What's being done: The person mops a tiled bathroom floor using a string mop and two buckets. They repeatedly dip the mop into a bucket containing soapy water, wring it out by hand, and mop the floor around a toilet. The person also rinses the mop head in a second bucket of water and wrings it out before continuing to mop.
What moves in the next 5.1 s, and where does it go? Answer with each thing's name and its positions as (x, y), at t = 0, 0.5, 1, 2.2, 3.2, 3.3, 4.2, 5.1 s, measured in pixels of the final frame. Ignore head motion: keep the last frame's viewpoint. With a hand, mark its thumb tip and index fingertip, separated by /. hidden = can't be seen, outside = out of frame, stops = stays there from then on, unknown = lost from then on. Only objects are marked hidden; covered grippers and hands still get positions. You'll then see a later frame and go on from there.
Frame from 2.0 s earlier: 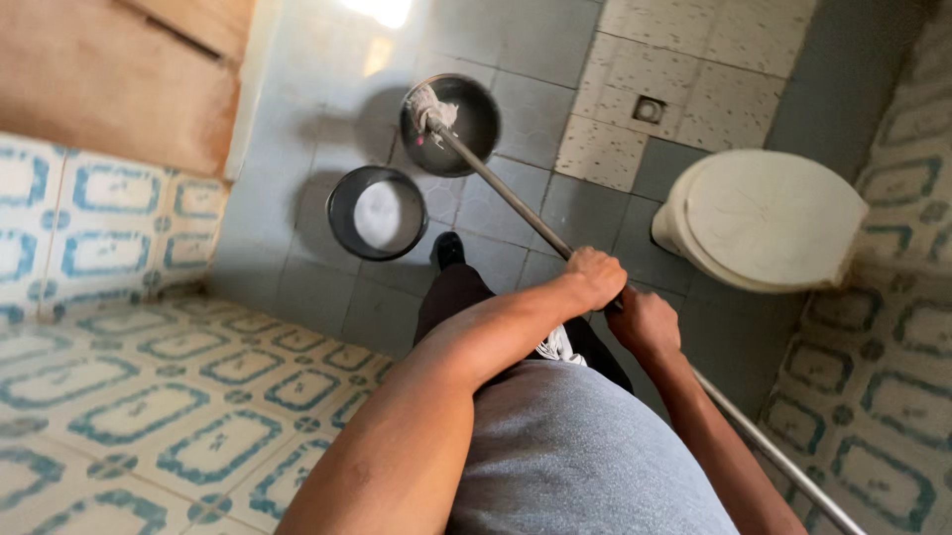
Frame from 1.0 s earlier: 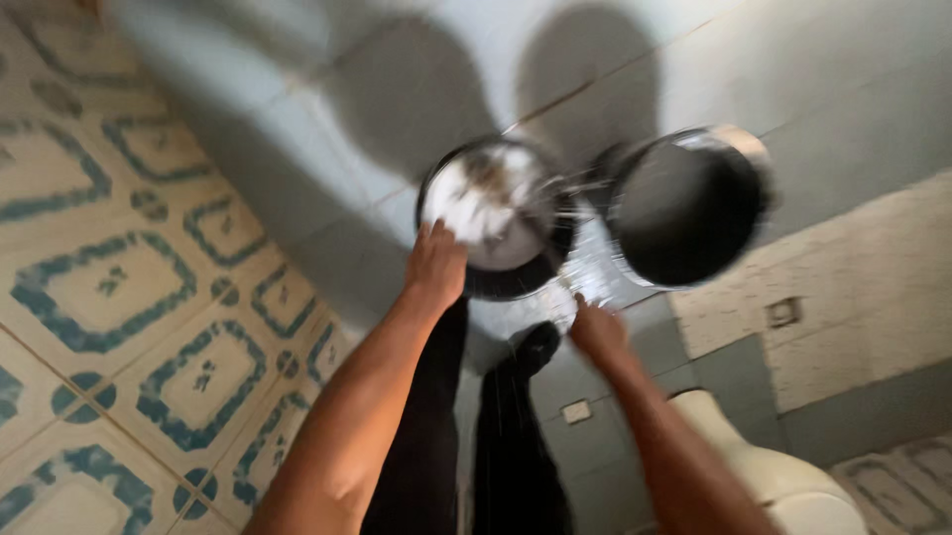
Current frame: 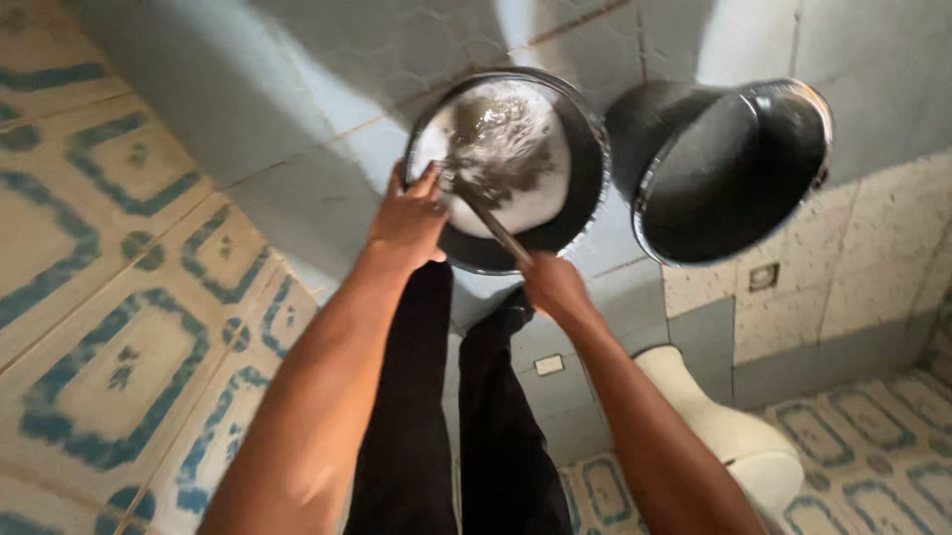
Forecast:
string mop with metal handle: (494, 227) (490, 195) (514, 251) (549, 255) (557, 263) (568, 264) (517, 261) (522, 272)
left hand: (436, 266)/(435, 212) (448, 248)/(447, 204) (508, 159)/(522, 165) (475, 116)/(529, 127) (506, 115)/(564, 130) (502, 141)/(575, 141) (585, 180)/(555, 179) (603, 202)/(576, 186)
right hand: (522, 261)/(527, 271) (500, 229)/(503, 230) (544, 329)/(547, 352) (581, 308)/(532, 269) (577, 323)/(550, 295) (582, 327)/(551, 301) (485, 267)/(498, 250) (489, 261)/(492, 260)

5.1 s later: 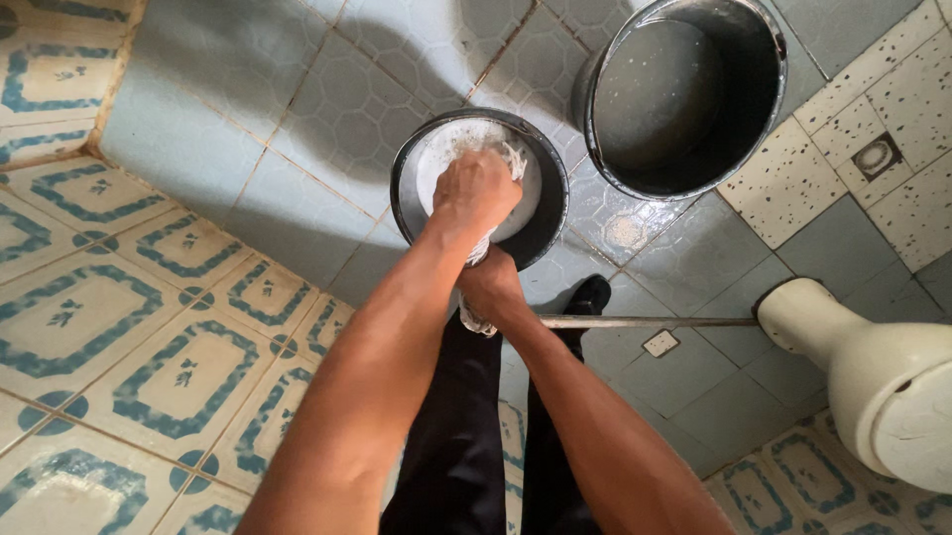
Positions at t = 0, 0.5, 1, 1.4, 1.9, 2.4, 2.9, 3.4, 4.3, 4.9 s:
string mop with metal handle: (479, 260) (496, 277) (580, 333) (819, 491) (871, 520) outside outside outside outside (853, 502)
left hand: (515, 181)/(495, 178) (421, 128)/(427, 147) (462, 256)/(485, 249) (869, 525)/(852, 519) (944, 462)/(946, 437) outside/(940, 488) (785, 387)/(774, 342) (886, 254)/(895, 219) (924, 245)/(914, 207) (836, 469)/(853, 434)
right hand: (443, 262)/(459, 261) (509, 334)/(528, 291) (621, 400)/(640, 399) outside outside outside outside (841, 489)/(869, 491) (826, 466)/(846, 477) outside

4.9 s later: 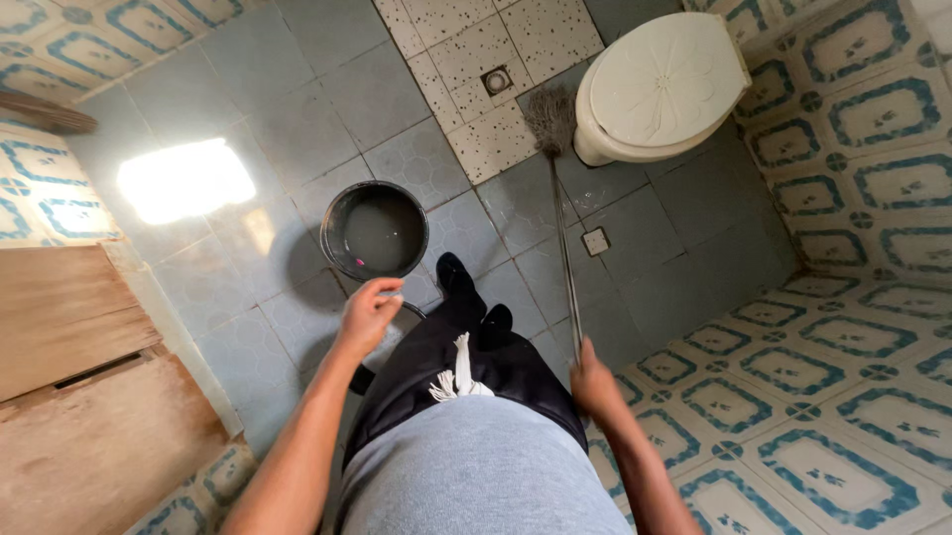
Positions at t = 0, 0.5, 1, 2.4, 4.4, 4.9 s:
string mop with metal handle: (561, 230) (538, 191) (533, 82) (571, 167) (594, 188) (572, 128)
left hand: (400, 299)/(398, 284) (407, 291)/(407, 273) (349, 254)/(348, 241) (439, 224)/(438, 210) (456, 226)/(451, 210) (425, 224)/(422, 211)
right hand: (577, 365)/(588, 344) (504, 271)/(502, 272) (501, 135)/(499, 137) (629, 327)/(613, 298) (637, 282)/(631, 289) (634, 277)/(641, 242)

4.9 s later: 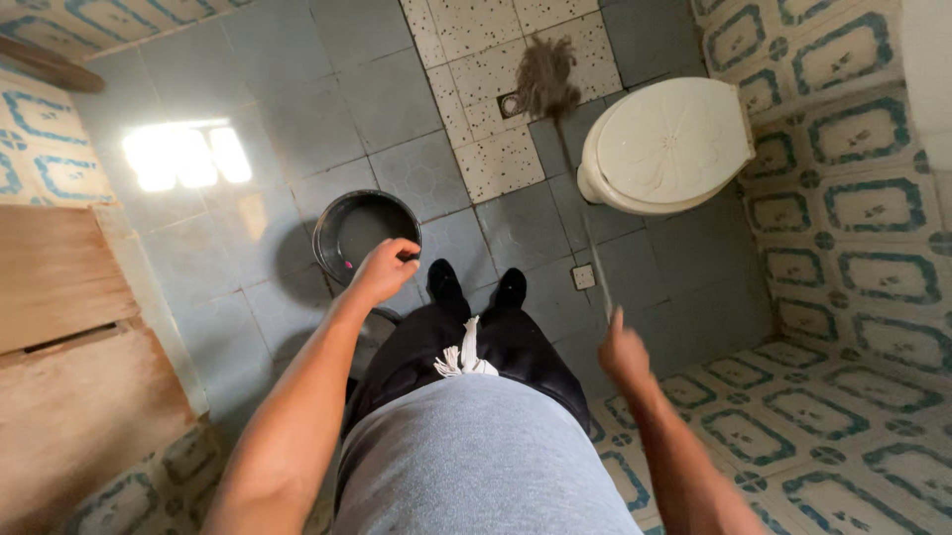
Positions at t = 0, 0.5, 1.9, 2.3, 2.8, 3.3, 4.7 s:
string mop with metal handle: (574, 186) (567, 147) (621, 129) (693, 164) (663, 0) (743, 16) outside
left hand: (416, 264)/(415, 250) (343, 283)/(342, 267) (603, 277)/(624, 230) (715, 269)/(729, 251) (618, 49)/(618, 69) (723, 107)/(715, 119) (895, 11)/(882, 29)
right hand: (610, 340)/(622, 307) (566, 237)/(561, 246) (602, 238)/(593, 239) (732, 255)/(713, 262) (793, 267)/(775, 267) (842, 289)/(826, 288) outside

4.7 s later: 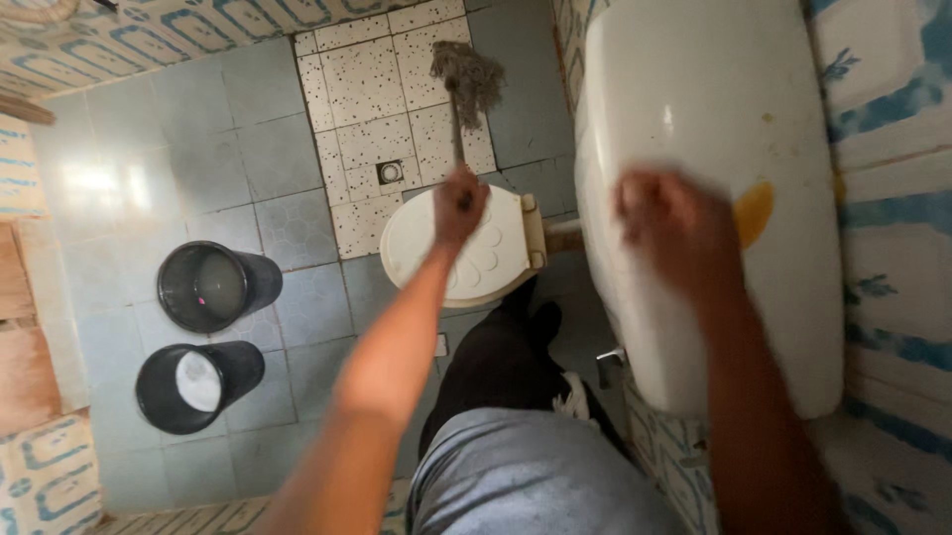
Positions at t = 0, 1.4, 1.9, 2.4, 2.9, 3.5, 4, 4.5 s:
string mop with metal handle: (457, 126) (450, 103) (451, 109) (466, 147) (431, 12) (458, 137) (427, 89) (402, 72)
left hand: (482, 182)/(470, 197) (472, 149)/(460, 166) (479, 173)/(472, 184) (478, 241)/(478, 258) (460, 72)/(456, 81) (490, 235)/(480, 249) (470, 140)/(460, 154) (435, 136)/(426, 142)
right hand: (630, 197)/(622, 197) (594, 158)/(602, 84) (594, 161)/(599, 88) (591, 161)/(593, 90) (593, 153)/(598, 87) (592, 155)/(596, 86) (587, 160)/(593, 89) (582, 161)/(588, 96)

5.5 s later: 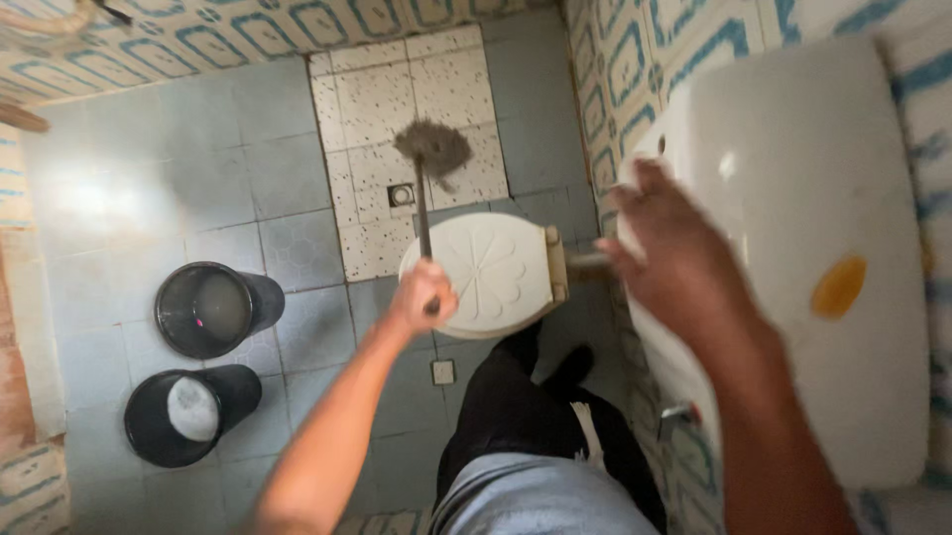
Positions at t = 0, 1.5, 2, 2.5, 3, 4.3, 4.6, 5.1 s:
string mop with metal handle: (422, 205) (310, 278) (307, 296) (302, 324) (282, 390) (315, 258) (205, 318) (225, 322)
left hand: (450, 296)/(439, 302) (185, 436)/(180, 397) (101, 413)/(111, 396) (119, 410)/(126, 395) (45, 415)/(55, 400) (25, 324)/(39, 309) (54, 338)/(68, 327) (37, 357)/(51, 342)
right hand: (605, 249)/(619, 195) (302, 360)/(297, 368) (293, 435)/(321, 407) (298, 407)/(302, 418) (261, 524)/(283, 503) (294, 297)/(283, 298) (148, 400)/(131, 404) (214, 345)/(209, 349)

